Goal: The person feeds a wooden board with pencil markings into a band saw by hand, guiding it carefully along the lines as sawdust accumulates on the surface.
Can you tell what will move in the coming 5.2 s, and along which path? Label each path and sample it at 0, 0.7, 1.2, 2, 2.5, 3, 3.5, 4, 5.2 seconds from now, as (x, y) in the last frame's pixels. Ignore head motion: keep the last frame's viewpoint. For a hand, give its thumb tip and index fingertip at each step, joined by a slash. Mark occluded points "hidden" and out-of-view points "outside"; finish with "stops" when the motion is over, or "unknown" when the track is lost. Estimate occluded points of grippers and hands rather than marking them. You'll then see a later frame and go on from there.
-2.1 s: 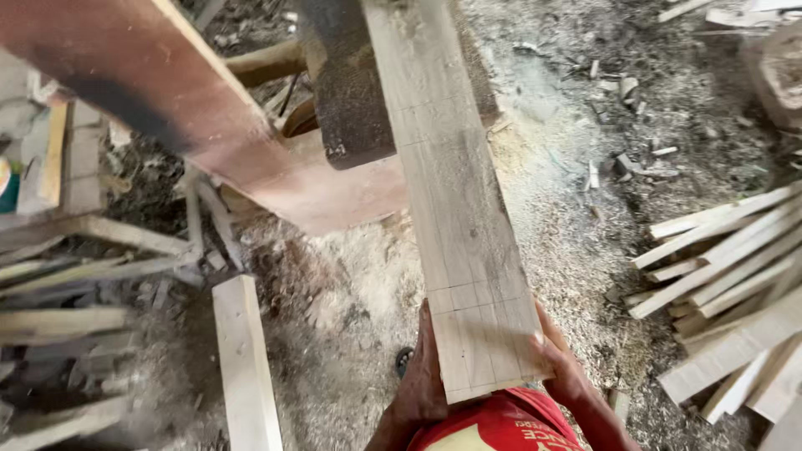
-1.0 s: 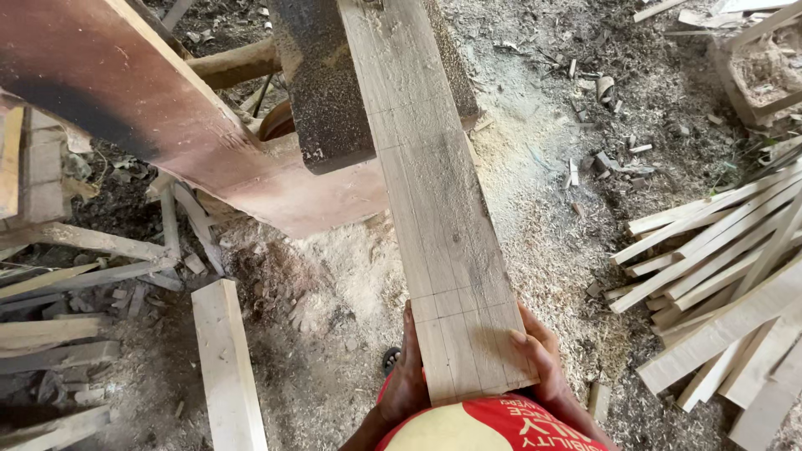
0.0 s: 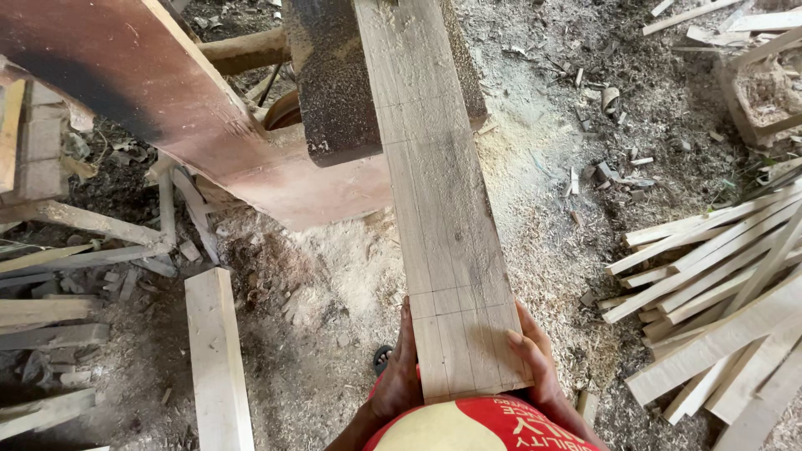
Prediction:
left hand: (462, 399)/(401, 307) (463, 396)/(403, 307) (461, 390)/(403, 304) (460, 380)/(403, 303) (463, 382)/(404, 301) (463, 385)/(402, 297) (462, 379)/(402, 298) (462, 385)/(402, 297) (462, 373)/(402, 294)
right hand: (512, 338)/(508, 296) (515, 337)/(509, 296) (513, 334)/(504, 294) (513, 332)/(503, 292) (517, 332)/(509, 293) (515, 327)/(506, 291) (516, 326)/(503, 287) (512, 325)/(507, 286) (518, 321)/(511, 288)

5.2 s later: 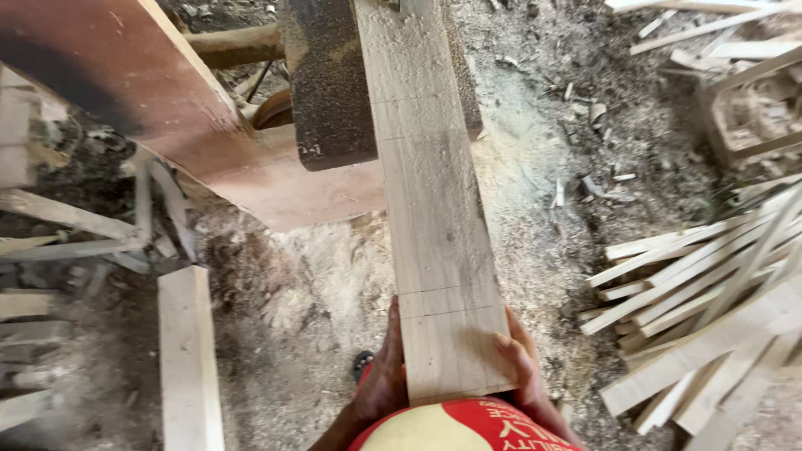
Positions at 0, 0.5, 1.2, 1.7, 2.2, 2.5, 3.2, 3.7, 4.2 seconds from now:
left hand: (445, 390)/(389, 306) (446, 394)/(387, 304) (444, 406)/(389, 307) (449, 393)/(394, 310) (451, 400)/(394, 313) (450, 407)/(396, 312) (451, 406)/(396, 308) (451, 404)/(395, 306) (451, 399)/(396, 305)
right hand: (504, 340)/(497, 305) (493, 340)/(508, 291) (488, 338)/(489, 300) (497, 342)/(506, 303) (495, 347)/(492, 302) (498, 343)/(494, 299) (497, 339)/(495, 293) (496, 337)/(492, 290) (496, 337)/(486, 292)

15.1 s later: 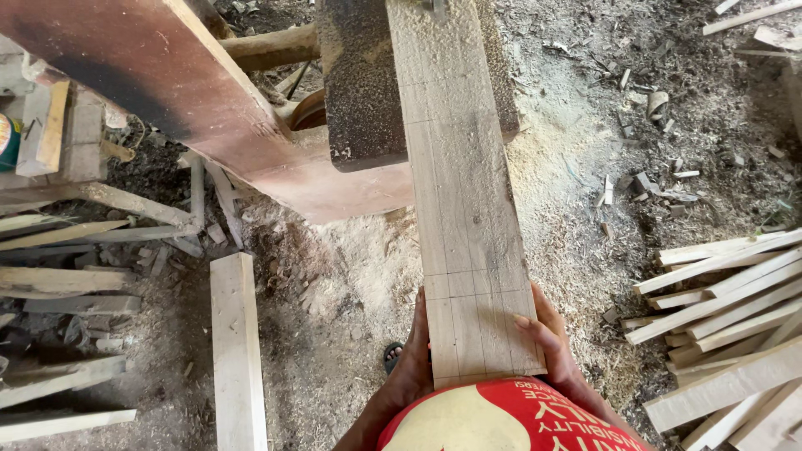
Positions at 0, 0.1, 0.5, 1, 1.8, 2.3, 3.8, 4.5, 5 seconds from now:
right hand: (522, 325)/(520, 278) (521, 327)/(516, 279) (521, 326)/(516, 277) (519, 326)/(518, 279) (521, 326)/(517, 277) (522, 324)/(518, 278) (530, 318)/(531, 288) (534, 321)/(538, 287) (511, 360)/(529, 319)

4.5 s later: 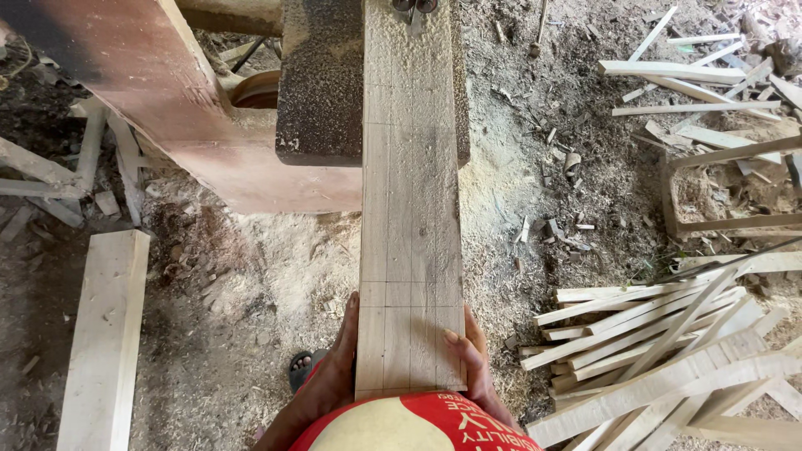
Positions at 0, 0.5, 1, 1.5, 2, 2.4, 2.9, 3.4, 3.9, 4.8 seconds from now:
right hand: (455, 339)/(461, 309) (430, 375)/(454, 337) (457, 340)/(465, 308) (426, 378)/(451, 330) (420, 389)/(452, 329) (424, 382)/(451, 334) (417, 395)/(452, 334) (423, 401)/(453, 328) (451, 335)/(460, 301) (421, 398)/(451, 335)

